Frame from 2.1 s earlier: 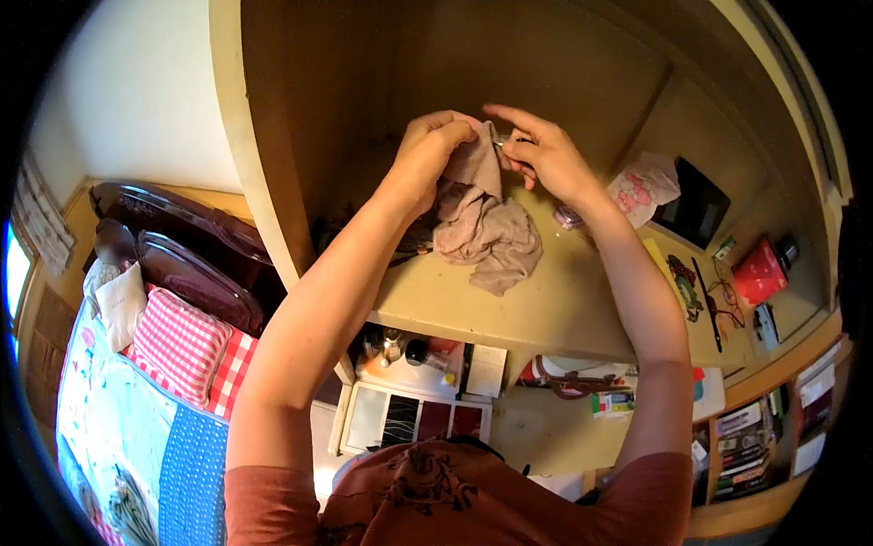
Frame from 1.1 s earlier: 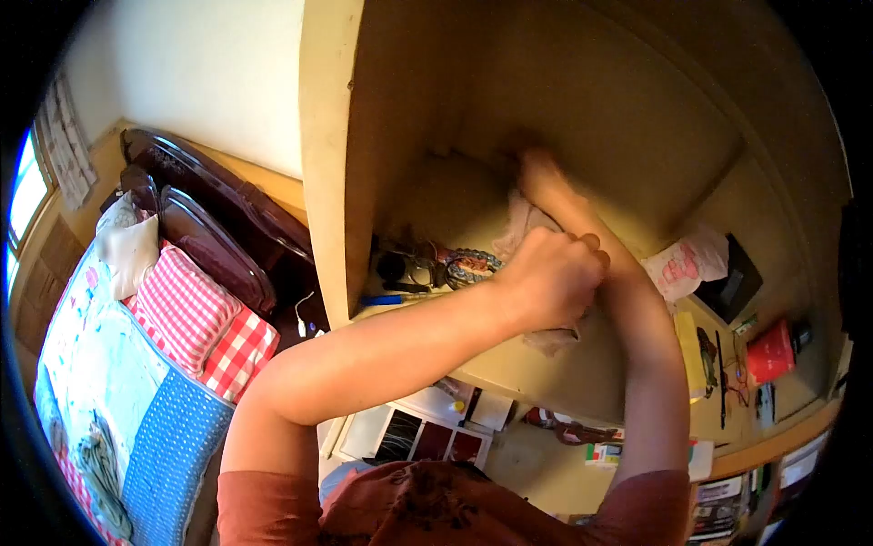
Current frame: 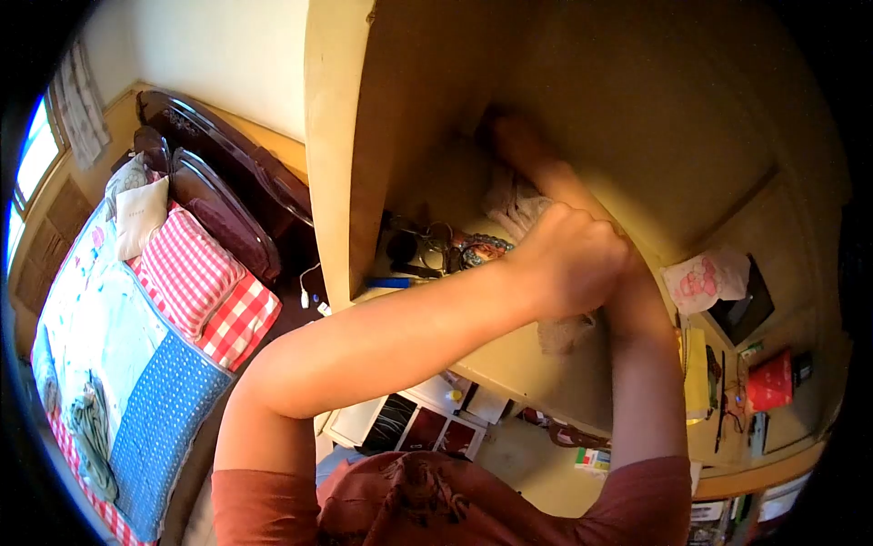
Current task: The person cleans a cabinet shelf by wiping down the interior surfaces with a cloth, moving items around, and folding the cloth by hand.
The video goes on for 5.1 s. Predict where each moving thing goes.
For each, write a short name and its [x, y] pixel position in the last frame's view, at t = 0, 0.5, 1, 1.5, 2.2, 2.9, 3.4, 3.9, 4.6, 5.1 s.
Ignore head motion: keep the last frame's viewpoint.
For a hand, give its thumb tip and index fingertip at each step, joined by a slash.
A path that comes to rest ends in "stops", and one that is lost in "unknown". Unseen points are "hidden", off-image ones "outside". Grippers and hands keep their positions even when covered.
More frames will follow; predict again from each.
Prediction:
right hand: [496, 134]/[489, 128] [490, 126]/[486, 122] [498, 134]/[490, 130] [509, 128]/[504, 131] [491, 134]/[486, 131] [491, 135]/[486, 129] [506, 140]/[506, 134] [487, 125]/[484, 122] stops

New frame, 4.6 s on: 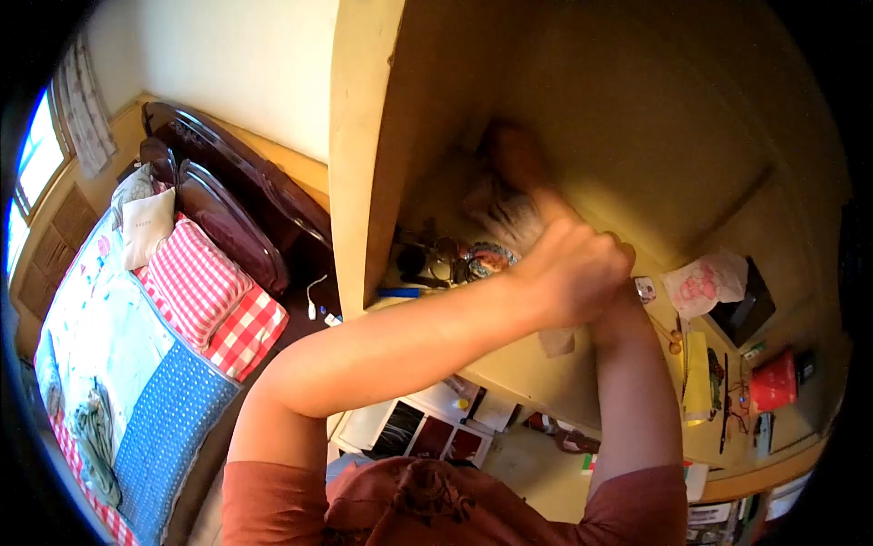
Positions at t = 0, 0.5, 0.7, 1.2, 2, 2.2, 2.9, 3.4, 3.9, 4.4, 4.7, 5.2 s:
left hand: [596, 280]/[595, 268] [605, 280]/[601, 270] [603, 282]/[595, 275] [599, 285]/[601, 275] [601, 294]/[614, 275] [602, 300]/[614, 279] [599, 293]/[608, 274] [596, 302]/[596, 297] [600, 296]/[606, 279] [604, 297]/[615, 276] [603, 296]/[616, 273] [590, 301]/[595, 285]
right hand: [488, 142]/[487, 140] [494, 139]/[488, 135] [503, 165]/[496, 158] [515, 162]/[517, 157] [517, 154]/[509, 148] [500, 143]/[492, 136] [499, 146]/[490, 141] [503, 144]/[497, 140] [497, 143]/[486, 137] [503, 137]/[497, 134] [489, 139]/[491, 134] [494, 163]/[488, 154]

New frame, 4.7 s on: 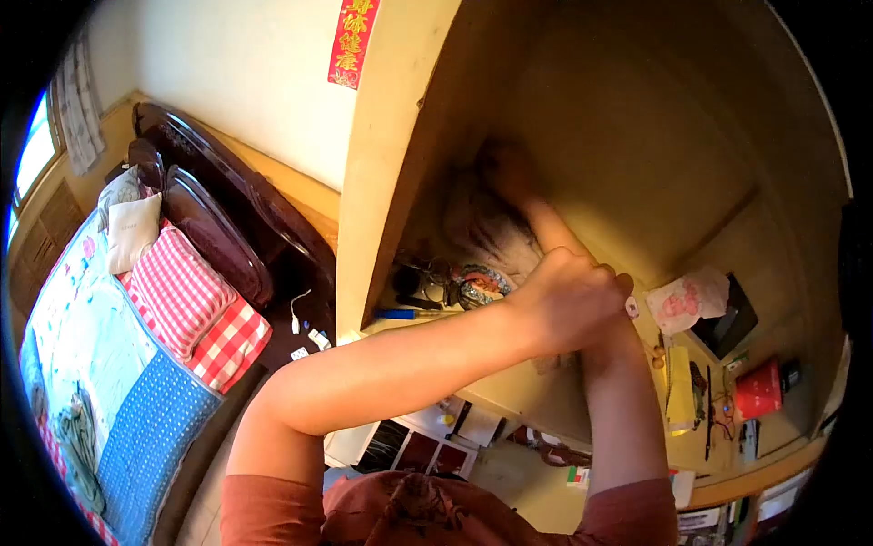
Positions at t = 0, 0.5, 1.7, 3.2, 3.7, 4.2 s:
beige cleaning cloth: [496, 239] [498, 241] [486, 236] [483, 231] [481, 228] [534, 299]
key with black head: hidden hidden hidden hidden [551, 180] [590, 237]
left hand: [590, 316]/[603, 294] [577, 320]/[582, 305] [579, 315]/[579, 308] [588, 325]/[596, 300] [595, 321]/[594, 306] [540, 263]/[522, 237]
right hand: [480, 160]/[481, 155] [484, 184]/[478, 175] [482, 169]/[483, 161] [484, 159]/[477, 151] [513, 183]/[509, 176] [570, 228]/[568, 227]

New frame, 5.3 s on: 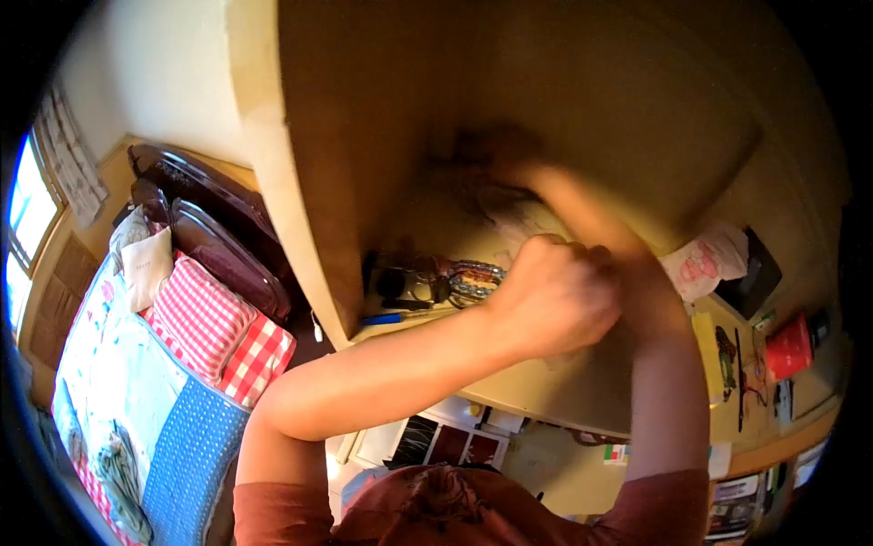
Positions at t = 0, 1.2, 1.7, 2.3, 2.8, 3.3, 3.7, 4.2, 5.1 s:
beige cleaning cloth: [516, 218] [519, 230] [537, 226] [513, 228] [517, 236] [519, 238] [526, 232] [509, 224] [539, 250]
left hand: [605, 304]/[584, 298] [607, 305]/[592, 292] [608, 320]/[601, 308] [604, 314]/[588, 308] [612, 329]/[597, 316] [595, 328]/[587, 313] [602, 300]/[582, 286] [616, 301]/[595, 294] [623, 368]/[602, 360]
right hand: [475, 161]/[470, 148] [481, 167]/[473, 158] [557, 205]/[536, 198] [469, 162]/[464, 156] [468, 156]/[462, 148] [468, 154]/[462, 151] [495, 166]/[495, 159] [475, 191]/[469, 182] [688, 277]/[682, 258]

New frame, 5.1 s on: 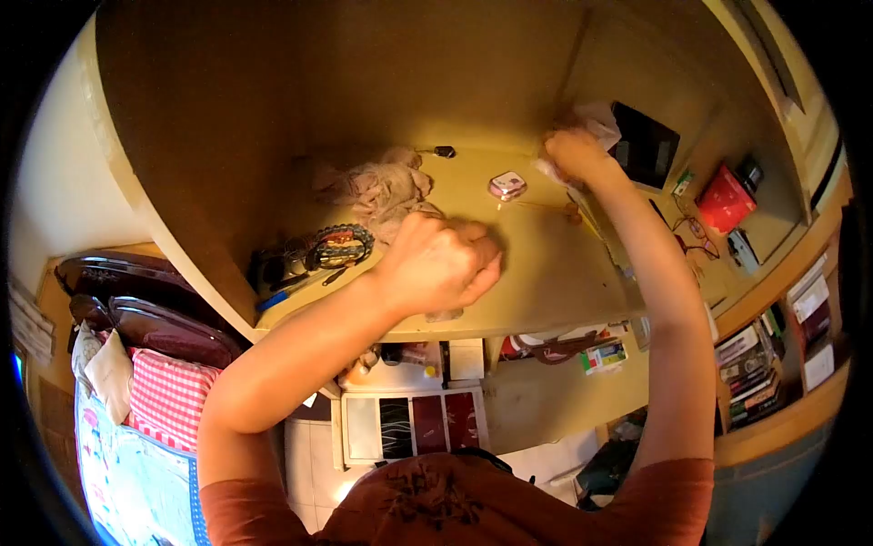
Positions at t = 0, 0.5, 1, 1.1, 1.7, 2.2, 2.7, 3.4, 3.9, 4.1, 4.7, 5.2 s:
beige cleaning cloth: [387, 195] [387, 195] [387, 195] [387, 195] [387, 195] [387, 195] [387, 195] [379, 198] [407, 223] [414, 225] stops
key with black head: [441, 152] [441, 152] [441, 152] [441, 152] [424, 149] [333, 158] [323, 178] [384, 142] [436, 117] [464, 125] [460, 129] [448, 111]
left hand: [494, 260]/[471, 261] [488, 252]/[466, 255] [489, 257]/[473, 254] [487, 255]/[475, 249] [489, 272]/[471, 265] [486, 281]/[464, 274] [488, 283]/[475, 274] [493, 282]/[475, 270] [383, 141]/[376, 133] [396, 163]/[383, 142] [407, 149]/[401, 141] [403, 145]/[400, 140]
right hand: [566, 168]/[553, 154] [592, 170]/[588, 165] [478, 140]/[465, 133] [447, 144]/[434, 135] [435, 147]/[430, 147] [341, 157]/[319, 140] [336, 177]/[294, 163] [337, 162]/[320, 160] [410, 120]/[397, 128] [438, 122]/[425, 127] [451, 124]/[423, 114] [436, 120]/[426, 120]

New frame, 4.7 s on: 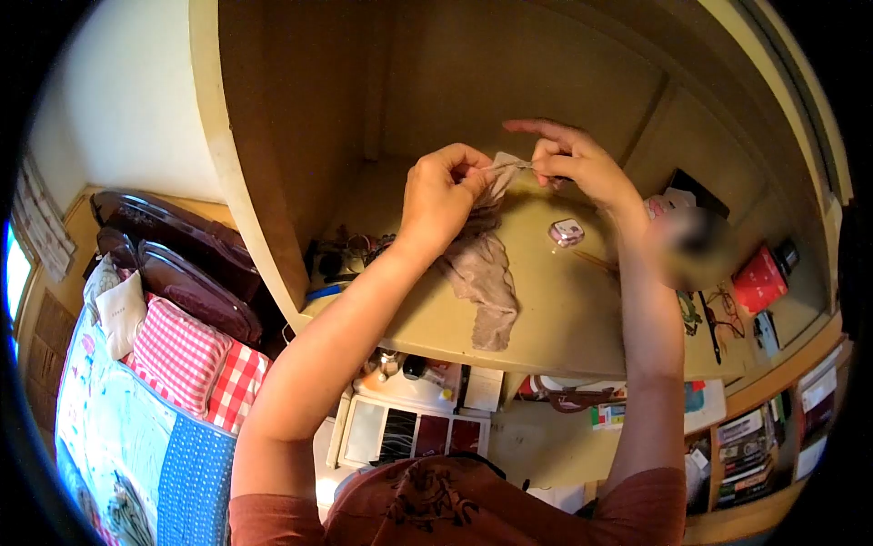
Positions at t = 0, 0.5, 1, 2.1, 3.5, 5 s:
beige cleaning cloth: [479, 257] [480, 256] [480, 257] [455, 229] [447, 211] [461, 236]
key with black head: [543, 171] [533, 151] [507, 168] hidden hidden [460, 121]
left hand: [488, 178]/[483, 168] [485, 173]/[482, 167] [479, 183]/[475, 159] [528, 249]/[535, 242] [488, 196]/[498, 185] [418, 136]/[417, 136]
right hand: [535, 164]/[510, 147] [520, 157]/[509, 154] [482, 163]/[485, 144] [392, 146]/[390, 140] [429, 139]/[419, 131] [440, 134]/[437, 127]

